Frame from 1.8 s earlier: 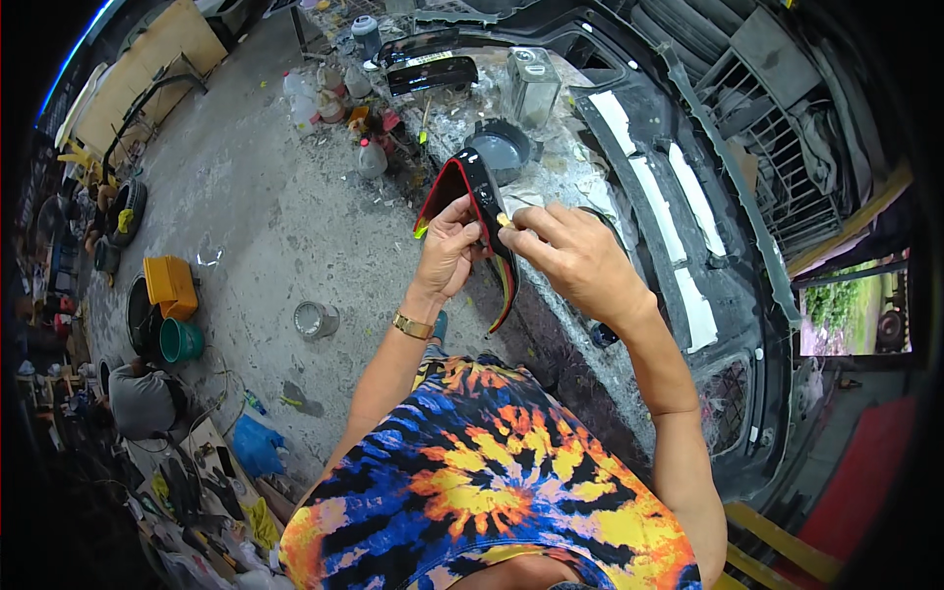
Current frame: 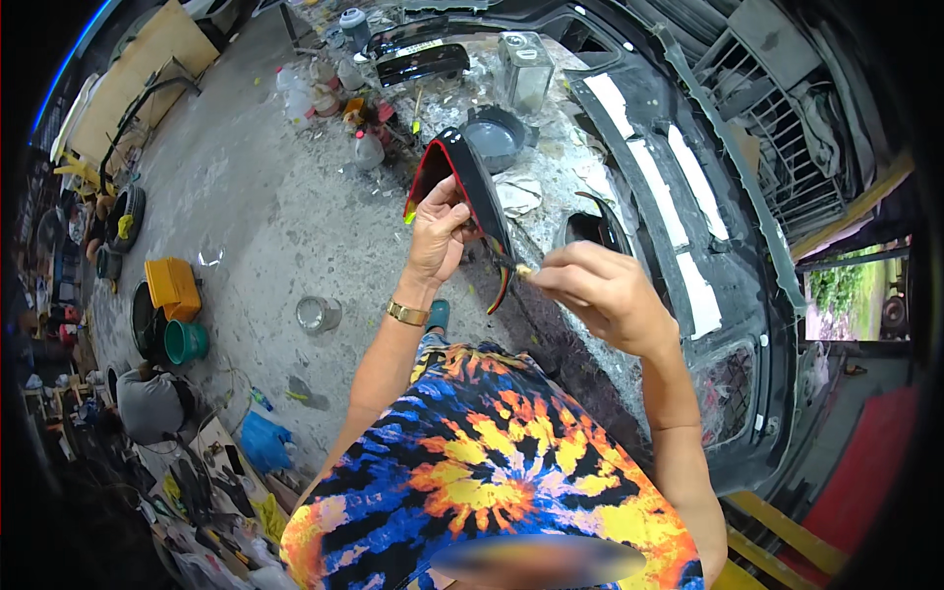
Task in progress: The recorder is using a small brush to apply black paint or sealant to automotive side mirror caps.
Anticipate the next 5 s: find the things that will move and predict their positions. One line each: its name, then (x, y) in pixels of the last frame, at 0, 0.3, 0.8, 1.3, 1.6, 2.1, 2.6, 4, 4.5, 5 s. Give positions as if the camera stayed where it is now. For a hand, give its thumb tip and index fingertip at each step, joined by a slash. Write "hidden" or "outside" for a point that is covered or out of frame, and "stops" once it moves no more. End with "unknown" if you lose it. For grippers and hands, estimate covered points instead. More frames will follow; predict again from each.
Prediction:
black mirror cap with red interior: (472, 184) (479, 192) (472, 196) (460, 203) (463, 214) (473, 228) (482, 224) (470, 219) (385, 184) (327, 165)
small wooden-handled paintbrush: (525, 271) (503, 162) (520, 240) (562, 258) (552, 259) (554, 293) (573, 300) (558, 305) (537, 326) (434, 208)
left hand: (468, 204)/(468, 173) (471, 213)/(473, 181) (461, 207)/(459, 171) (432, 198)/(424, 164) (433, 212)/(424, 176) (448, 228)/(444, 194) (458, 227)/(450, 191) (447, 216)/(437, 184) (335, 176)/(325, 147) (273, 157)/(263, 132)
right hand: (553, 288)/(537, 270) (532, 192)/(519, 169) (550, 266)/(537, 249) (573, 275)/(572, 259) (559, 284)/(562, 262) (575, 318)/(566, 304) (595, 330)/(586, 313) (581, 333)/(572, 317) (552, 344)/(547, 330) (462, 206)/(447, 203)

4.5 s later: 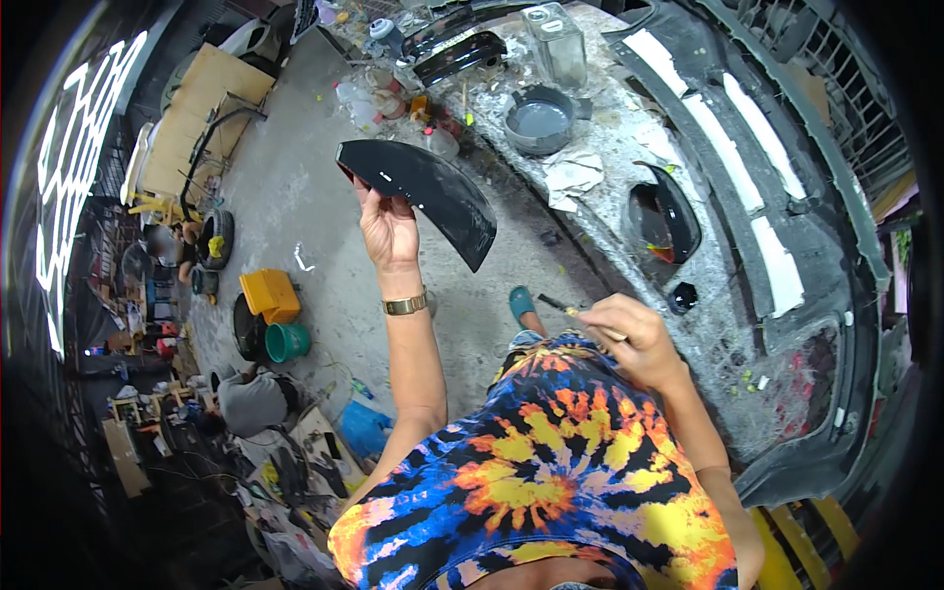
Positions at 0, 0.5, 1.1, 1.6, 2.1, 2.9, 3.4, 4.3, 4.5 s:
black mirror cap with red interior: (425, 187) (370, 179) (379, 177) (399, 175) (416, 171) (441, 177) (441, 190) (452, 184) (457, 187)
small wooden-handled paintbrush: (578, 314) (460, 207) (502, 233) (531, 257) (517, 243) (552, 258) (573, 240) (547, 244) (560, 265)
left hand: (375, 189)/(362, 165) (319, 182)/(306, 162) (322, 178)/(315, 162) (337, 173)/(327, 157) (351, 168)/(342, 141) (370, 161)/(370, 138) (381, 175)/(371, 136) (414, 188)/(382, 137) (397, 185)/(376, 137)
right hand: (595, 332)/(587, 318) (485, 201)/(474, 200) (527, 230)/(516, 225) (554, 254)/(544, 247) (540, 261)/(527, 248) (574, 274)/(568, 264) (602, 258)/(592, 248) (568, 261)/(558, 251) (581, 282)/(579, 271)

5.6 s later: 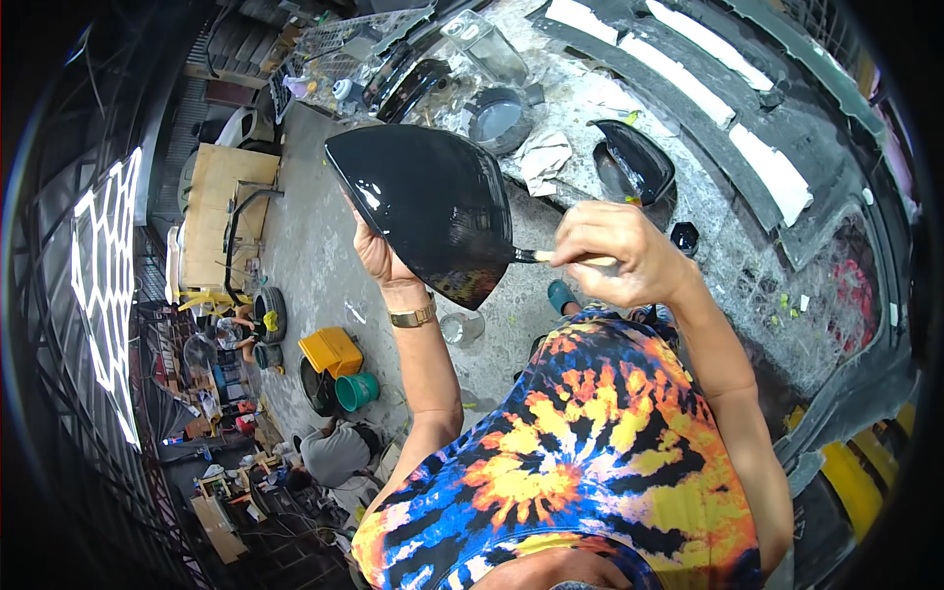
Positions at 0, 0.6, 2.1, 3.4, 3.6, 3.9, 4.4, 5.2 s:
black mirror cap with red interior: (432, 204) (435, 201) (481, 203) (482, 198) (489, 199) (503, 214) (503, 208) (508, 222)
small wooden-handled paintbrush: (555, 257) (498, 204) (498, 152) (646, 232) (668, 201) (552, 154) (669, 228) (671, 225)
left hand: (361, 209)/(352, 178) (370, 202)/(380, 175) (414, 184)/(429, 149) (415, 187)/(449, 160) (419, 191)/(450, 164) (436, 194)/(467, 170) (434, 203)/(462, 181) (458, 207)/(481, 190)
right hand: (579, 267)/(573, 259) (533, 211)/(519, 204) (547, 167)/(526, 154) (670, 245)/(661, 239) (695, 223)/(682, 209) (592, 169)/(576, 160) (688, 239)/(680, 234) (693, 237)/(682, 235)

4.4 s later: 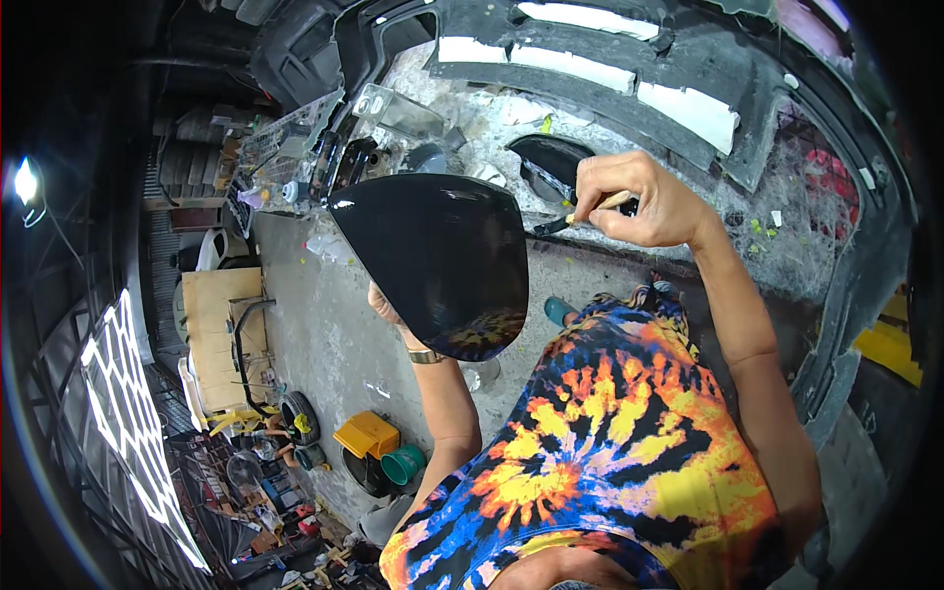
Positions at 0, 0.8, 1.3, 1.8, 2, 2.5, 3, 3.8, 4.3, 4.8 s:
black mirror cap with red interior: (440, 258) (448, 268) (439, 270) (441, 316) (457, 334) (481, 359) (464, 381) (450, 307) (456, 295) (415, 205)
small wooden-handled paintbrush: (577, 217) (571, 215) (518, 184) (619, 213) (616, 193) (529, 231) (514, 217) (515, 212) (515, 193) (539, 169)
left hand: (380, 276)/(397, 249) (401, 272)/(415, 251) (408, 264)/(422, 246) (404, 323)/(412, 311) (403, 380)/(408, 369) (414, 433)/(416, 426) (414, 428)/(416, 423) (429, 360)/(430, 357) (434, 349)/(441, 338) (398, 225)/(370, 196)
right hand: (599, 218)/(589, 218) (597, 216)/(586, 219) (549, 187)/(528, 191) (641, 212)/(634, 213) (634, 181)/(627, 184) (529, 189)/(527, 210) (509, 186)/(515, 202) (521, 183)/(521, 195) (523, 163)/(522, 172) (559, 145)/(551, 153)

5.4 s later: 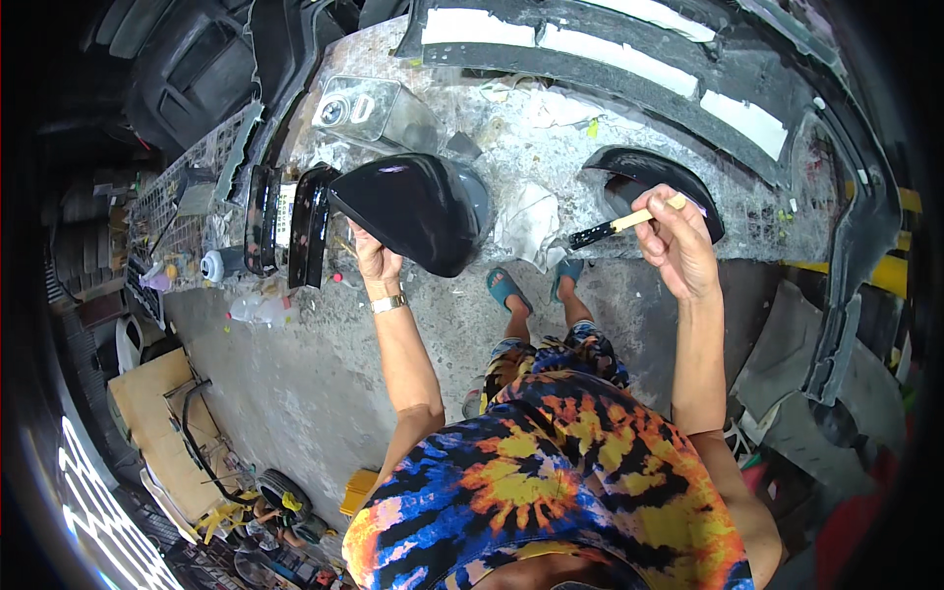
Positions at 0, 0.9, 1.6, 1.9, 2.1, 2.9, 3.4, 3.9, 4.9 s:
black mirror cap with red interior: (410, 209) (426, 205) (412, 216) (401, 184) (420, 180) (435, 185) (438, 179) (438, 181) (433, 189)
small wooden-handled paintbrush: (625, 221) (606, 249) (604, 255) (600, 252) (597, 252) (602, 254) (603, 248) (605, 249) (596, 269)
left hand: (387, 235)/(353, 203) (378, 221)/(385, 187) (422, 258)/(436, 251) (400, 215)/(421, 189) (404, 203)/(422, 173) (404, 199)/(412, 158) (412, 195)/(422, 159) (414, 189)/(430, 167) (407, 303)/(415, 275)
right hand: (655, 198)/(641, 204) (638, 235)/(620, 239) (637, 240)/(623, 246) (634, 239)/(619, 245) (630, 239)/(618, 244) (638, 242)/(624, 245) (638, 233)/(620, 237) (638, 235)/(625, 240) (622, 256)/(611, 259)

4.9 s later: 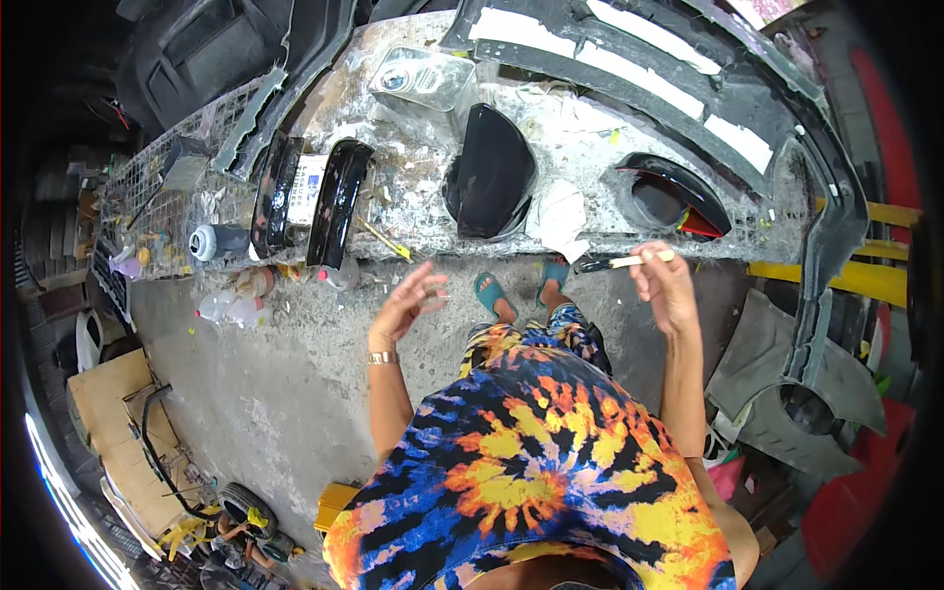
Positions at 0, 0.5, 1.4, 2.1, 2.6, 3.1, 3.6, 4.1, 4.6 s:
small wooden-handled paintbrush: (624, 261) (589, 273) (529, 156) (515, 158) (511, 188) (506, 209) (503, 229) (495, 248) hidden
left hand: (424, 291)/(430, 265) (430, 366)/(428, 358) (407, 375)/(406, 367) (400, 375)/(401, 365) (400, 379)/(401, 369) (400, 377)/(401, 368) (400, 375)/(401, 365) (398, 359)/(397, 350) (397, 373)/(398, 368)
right hand: (648, 250)/(637, 253) (603, 263)/(593, 264) (529, 170)/(527, 148) (520, 184)/(519, 160) (517, 215)/(518, 193) (513, 238)/(513, 214) (510, 259)/(510, 237) (498, 262)/(496, 249) (205, 175)/(165, 107)

